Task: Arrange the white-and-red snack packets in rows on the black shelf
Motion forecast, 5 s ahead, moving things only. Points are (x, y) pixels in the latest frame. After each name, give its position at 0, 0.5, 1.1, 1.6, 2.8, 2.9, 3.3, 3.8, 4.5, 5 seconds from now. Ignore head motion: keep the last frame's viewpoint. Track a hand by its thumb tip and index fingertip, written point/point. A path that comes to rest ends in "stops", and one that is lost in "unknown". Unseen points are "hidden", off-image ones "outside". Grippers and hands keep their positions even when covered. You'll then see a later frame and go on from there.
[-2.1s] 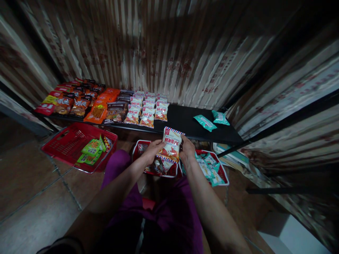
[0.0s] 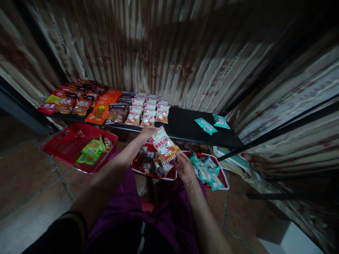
white-and-red snack packet: (165, 145) (170, 143) (170, 138) (166, 140) (175, 145) (175, 146) (170, 150) (166, 143) (163, 139) (164, 140)
left hand: (160, 129)/(159, 131) (159, 130)/(158, 132) (160, 131)/(167, 133) (166, 143)/(166, 136) (167, 155)/(168, 153) (167, 156)/(168, 153) (166, 134)/(167, 136) (162, 128)/(160, 131) (158, 125)/(156, 128) (159, 126)/(159, 129)
right hand: (175, 153)/(179, 153) (179, 151)/(183, 152) (173, 153)/(169, 147) (163, 158)/(159, 151) (187, 133)/(188, 137) (187, 134)/(188, 137) (180, 135)/(181, 138) (178, 141)/(174, 143) (171, 150)/(172, 148) (159, 152)/(165, 138)

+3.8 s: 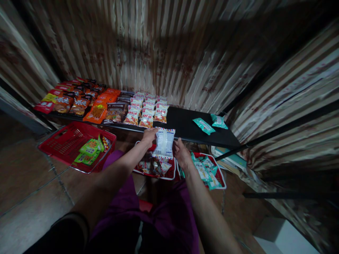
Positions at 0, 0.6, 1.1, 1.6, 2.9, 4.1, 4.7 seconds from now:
white-and-red snack packet: (164, 143) (161, 139) (163, 139) (167, 141) (171, 132) (169, 128) (165, 119)
left hand: (161, 127)/(159, 130) (156, 125)/(155, 127) (158, 126)/(157, 128) (168, 125)/(167, 129) (168, 135)/(168, 131) (165, 132)/(165, 130) (162, 125)/(159, 116)
right hand: (177, 140)/(172, 143) (170, 150)/(170, 147) (157, 151)/(163, 138) (160, 150)/(171, 138) (175, 138)/(176, 135) (174, 128)/(175, 129) (171, 118)/(171, 119)

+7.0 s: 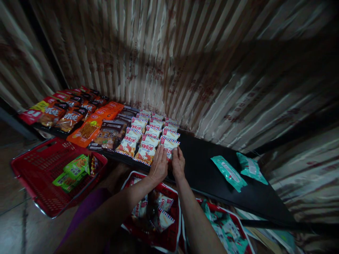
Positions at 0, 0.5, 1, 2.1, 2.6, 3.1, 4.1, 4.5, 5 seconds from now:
white-and-red snack packet: hidden hidden hidden hidden (142, 207) (152, 206) (167, 223) (165, 220) (168, 225)
left hand: (165, 161)/(167, 149) (148, 159)/(146, 147) (145, 154)/(146, 143) (144, 208)/(149, 200) (135, 209)/(141, 199) (146, 204)/(150, 194) (167, 223)/(164, 215) (163, 217)/(162, 209) (164, 227)/(163, 212)

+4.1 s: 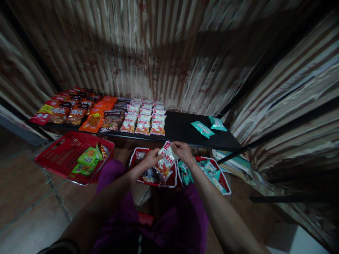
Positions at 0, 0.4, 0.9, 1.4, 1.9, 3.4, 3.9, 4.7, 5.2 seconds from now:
white-and-red snack packet: (165, 158) (163, 153) (164, 153) (161, 151) (161, 147) (164, 142) (167, 141) (171, 137) (166, 141)
left hand: (165, 156)/(163, 155) (161, 151)/(161, 151) (162, 150)/(161, 149) (160, 137)/(160, 140) (158, 134)/(157, 136) (163, 140)/(161, 141) (164, 144)/(164, 143) (166, 145)/(166, 141) (165, 153)/(166, 143)
right hand: (171, 144)/(169, 146) (171, 144)/(170, 143) (173, 140)/(172, 142) (172, 138)/(170, 138) (167, 149)/(165, 146) (168, 154)/(169, 150) (169, 153)/(171, 150) (174, 153)/(175, 144) (167, 161)/(164, 151)

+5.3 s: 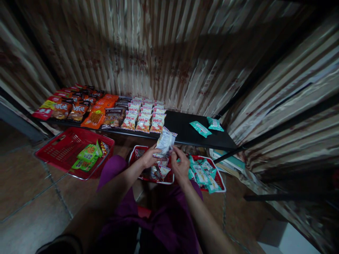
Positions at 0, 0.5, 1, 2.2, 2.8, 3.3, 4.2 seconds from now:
white-and-red snack packet: (166, 143) (166, 150) (167, 155) (168, 144) (167, 143) (166, 144) (169, 148)
left hand: (162, 152)/(164, 144) (157, 158)/(164, 155) (164, 141)/(163, 142) (163, 142)/(163, 145) (163, 149)/(160, 149) (163, 151)/(162, 147) (162, 150)/(162, 144)
right hand: (173, 151)/(172, 143) (176, 140)/(176, 141) (175, 141)/(175, 142) (174, 148)/(174, 145) (171, 153)/(173, 147) (171, 155)/(176, 147) (173, 151)/(171, 150)

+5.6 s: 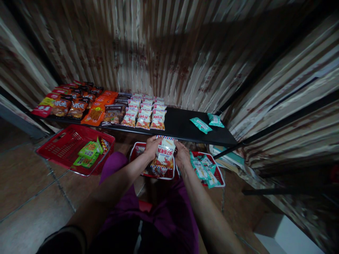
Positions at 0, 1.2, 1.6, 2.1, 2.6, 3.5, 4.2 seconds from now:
white-and-red snack packet: (165, 152) (163, 140) (166, 140) (170, 140) (172, 137) (169, 130) (162, 126)
left hand: (164, 136)/(162, 140) (164, 140)/(162, 140) (164, 145)/(163, 141) (167, 144)/(167, 140) (169, 139)/(170, 138) (163, 132)/(164, 131) (157, 129)/(158, 129)
right hand: (174, 140)/(174, 142) (169, 146)/(169, 146) (172, 145)/(172, 145) (173, 150)/(174, 148) (177, 144)/(177, 144) (172, 135)/(172, 135) (166, 132)/(165, 132)

